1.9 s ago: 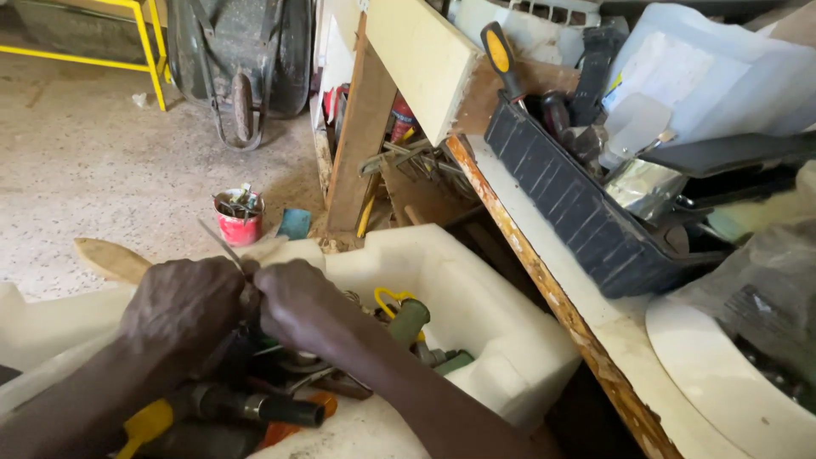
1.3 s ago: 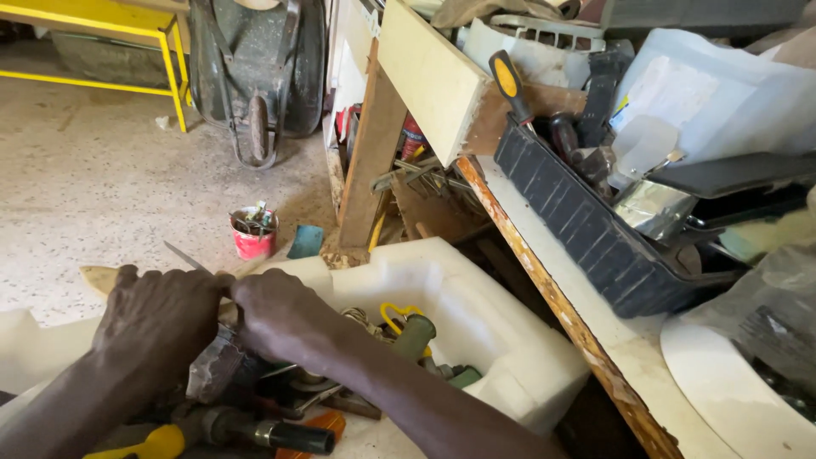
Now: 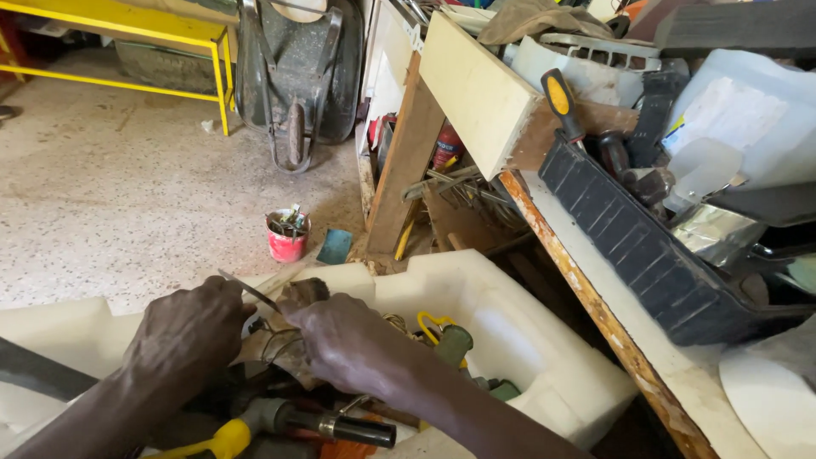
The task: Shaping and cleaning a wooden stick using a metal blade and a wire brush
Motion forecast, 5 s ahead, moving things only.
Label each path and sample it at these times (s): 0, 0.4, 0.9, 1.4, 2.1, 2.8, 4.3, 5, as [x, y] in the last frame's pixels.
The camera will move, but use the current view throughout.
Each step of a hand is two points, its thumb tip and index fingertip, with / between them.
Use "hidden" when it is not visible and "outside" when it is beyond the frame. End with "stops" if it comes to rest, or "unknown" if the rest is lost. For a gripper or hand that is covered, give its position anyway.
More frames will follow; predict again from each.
thin metal blade: [256, 293] [240, 283] [245, 283] [249, 281] [243, 280] [267, 294] [254, 285] [270, 295]
left hand: [252, 311]/[225, 309] [229, 315]/[228, 306] [246, 324]/[234, 313] [234, 318]/[244, 311] [236, 315]/[235, 314] [242, 311]/[238, 316] [259, 307]/[234, 307] [263, 311]/[236, 313]
right hand: [335, 332]/[282, 302] [302, 328]/[288, 334] [296, 325]/[284, 339] [285, 333]/[270, 315] [301, 320]/[285, 325] [333, 343]/[291, 315] [296, 340]/[283, 322] [319, 356]/[292, 299]

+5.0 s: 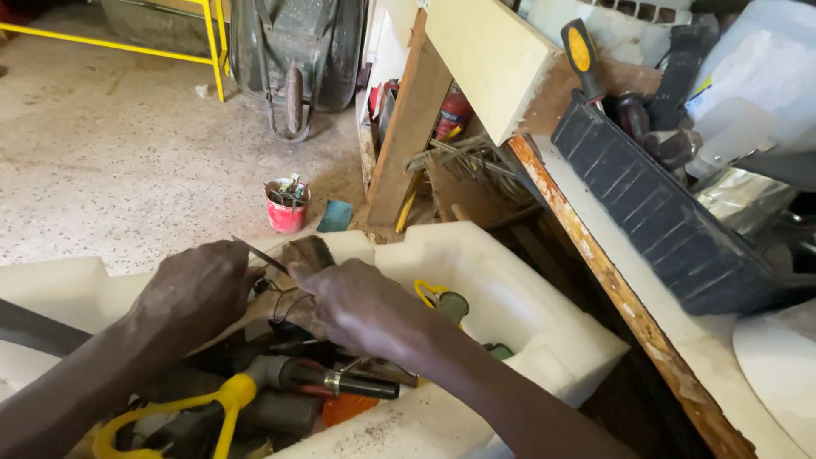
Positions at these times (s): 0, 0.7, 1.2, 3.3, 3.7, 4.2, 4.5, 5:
thin metal blade: [268, 259] [257, 244] [272, 254] [363, 313] [471, 288] [340, 217] [489, 276] [502, 219]
long pale wooden stick: [259, 256] [263, 253] [267, 251] [158, 173] [220, 245] [219, 238] [218, 236] [240, 293]
black-handled wire brush: [45, 331] [45, 331] [45, 331] [188, 206] [257, 247] [260, 254] [256, 232] [256, 283]
sprinkler with yellow loop handle: [241, 389] [241, 389] [241, 389] [241, 389] [241, 389] [311, 307] [415, 274] [461, 290]
left hand: [261, 275]/[233, 277] [251, 278]/[247, 276] [268, 273]/[240, 284] [153, 252]/[106, 254] [209, 285]/[186, 283] [214, 296]/[179, 291] [213, 277]/[191, 269] [236, 319]/[191, 323]
right hand: [319, 321]/[292, 263] [299, 287]/[286, 283] [342, 291]/[292, 261] [393, 346]/[391, 358] [491, 315]/[485, 334] [339, 274]/[355, 295] [457, 278]/[452, 293] [497, 248]/[490, 305]

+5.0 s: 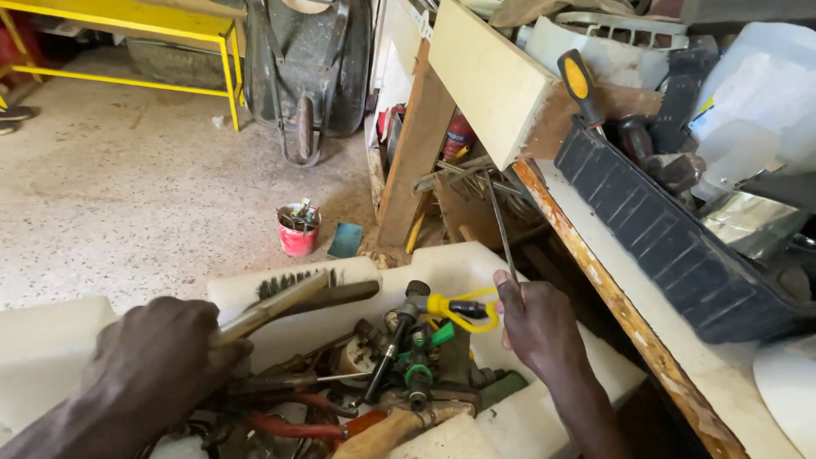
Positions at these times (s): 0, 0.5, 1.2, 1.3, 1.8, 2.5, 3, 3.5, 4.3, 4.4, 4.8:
thin metal blade: [505, 242] [379, 207] [384, 302] [386, 310] [356, 230] [403, 355] [376, 327] [391, 238] [284, 255] stops
long pale wooden stick: [249, 321] [197, 266] [178, 250] [155, 244] [141, 186] [287, 268] [155, 317] [167, 313] [140, 324] [143, 326] [154, 329]
black-handled wire brush: [261, 314] [191, 318] [182, 290] [180, 287] [184, 292] [252, 350] [261, 292] [265, 293] [250, 297] [252, 296] [242, 306]
left hand: [244, 347]/[201, 352] [220, 289]/[167, 324] [200, 268]/[199, 283] [176, 271]/[206, 268] [192, 221]/[144, 235] [279, 298]/[262, 304] [269, 277]/[259, 273] [276, 282]/[275, 283] [252, 277]/[259, 267] [251, 287]/[252, 278] [265, 284]/[251, 280]
right hand: [500, 271]/[496, 329] [366, 241]/[374, 265] [331, 240]/[349, 269] [327, 238]/[356, 274] [335, 235]/[341, 282] [355, 264]/[348, 284] [344, 262]/[330, 282] [380, 241]/[370, 247] [315, 305]/[306, 303] [318, 309]/[310, 310] [332, 302]/[307, 262]

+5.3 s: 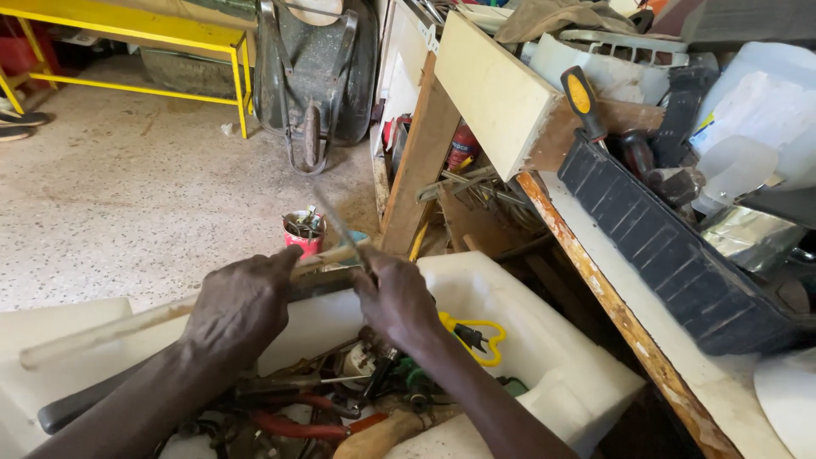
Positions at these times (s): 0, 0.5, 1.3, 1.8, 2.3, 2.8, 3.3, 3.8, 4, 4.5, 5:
thin metal blade: [349, 238] [378, 244] [395, 245] [366, 216] [312, 266] [309, 268] [327, 273] [319, 270] [320, 267] [331, 283] [322, 265]
long pale wooden stick: [189, 306] [190, 311] [196, 311] [315, 269] [196, 336] [197, 333] [216, 319] [194, 316] [199, 315] [212, 321] [218, 312]
black-handled wire brush: [261, 303] [274, 298] [288, 292] [296, 295] [302, 294] [300, 291] [314, 294] [301, 292] [301, 291] [306, 296] [312, 293]
left hand: [284, 287]/[288, 280] [303, 281]/[317, 263] [315, 286]/[313, 259] [283, 298]/[292, 276] [285, 290]/[286, 290] [286, 287]/[285, 288] [311, 321]/[292, 276] [283, 324]/[286, 277] [287, 321]/[286, 276] [288, 307]/[288, 298] [297, 311]/[288, 293]
right hand: [354, 278]/[351, 259] [358, 243]/[358, 247] [370, 244]/[375, 249] [366, 245]/[370, 264] [354, 296]/[350, 307] [352, 308]/[347, 312] [351, 312]/[353, 319] [346, 310]/[350, 313] [347, 311]/[351, 313] [359, 322]/[357, 325] [342, 303]/[344, 310]

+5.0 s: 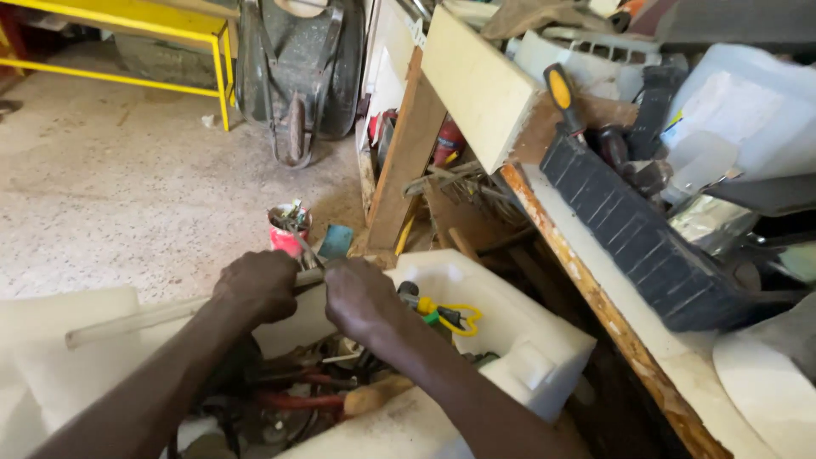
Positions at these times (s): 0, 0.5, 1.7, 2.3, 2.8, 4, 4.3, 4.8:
thin metal blade: [311, 255] [285, 234] [300, 251] [299, 251] [313, 261] [300, 247] [316, 257] [312, 249]
long pale wooden stick: [204, 303] [291, 263] [304, 258] stops
black-handled wire brush: [300, 284] [282, 281] [288, 283] [296, 290] [302, 284] stops
left hand: [284, 302]/[275, 285] [297, 277]/[268, 282] [295, 286]/[266, 287] [299, 281]/[269, 291] [306, 290]/[281, 287] [296, 283]/[273, 288] stops
right hand: [331, 292]/[333, 299] [305, 272]/[308, 284] [329, 287]/[329, 299] [328, 289]/[327, 294] [353, 298]/[350, 299] [320, 288]/[327, 301] [353, 296]/[347, 295] [346, 290]/[344, 294]

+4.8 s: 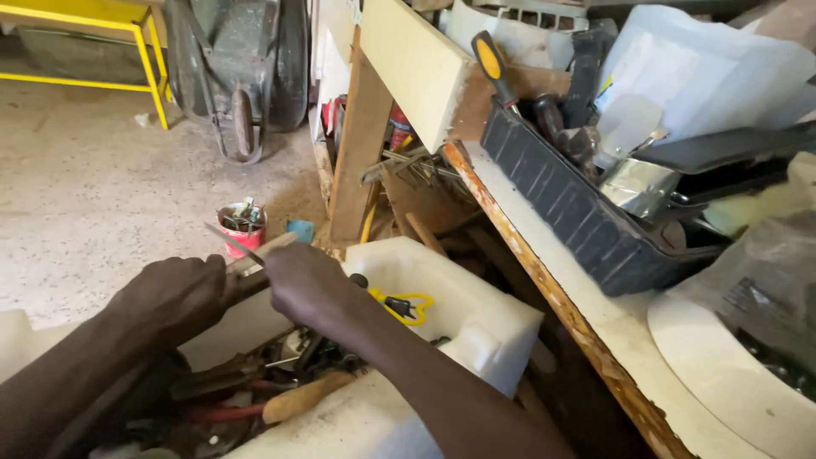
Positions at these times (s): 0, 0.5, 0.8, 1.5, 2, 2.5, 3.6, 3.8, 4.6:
thin metal blade: [242, 247] [234, 254] [197, 274] [219, 275] [148, 275] [194, 262] [185, 272] [190, 283] [181, 297]
long pale wooden stick: [242, 264] [235, 265] [218, 280] [238, 283] [220, 271] [227, 270] [208, 286] [205, 301] [188, 309]
black-handled wire brush: [242, 286] [231, 291] [202, 312] [217, 315] [179, 323] [213, 302] [204, 315] [181, 386] [164, 395]
left hand: [235, 282]/[210, 288] [245, 311]/[224, 282] [206, 337]/[193, 308] [241, 318]/[206, 306] [184, 326]/[165, 317] [212, 317]/[201, 306] [195, 316]/[168, 315] [192, 321]/[171, 326] [188, 324]/[148, 313]
right hand: [286, 287]/[284, 292] [275, 282]/[285, 290] [267, 310]/[272, 317] [288, 323]/[278, 317] [200, 313]/[209, 311] [244, 310]/[244, 315] [243, 305]/[237, 315] [248, 315]/[249, 318] [231, 324]/[236, 337]

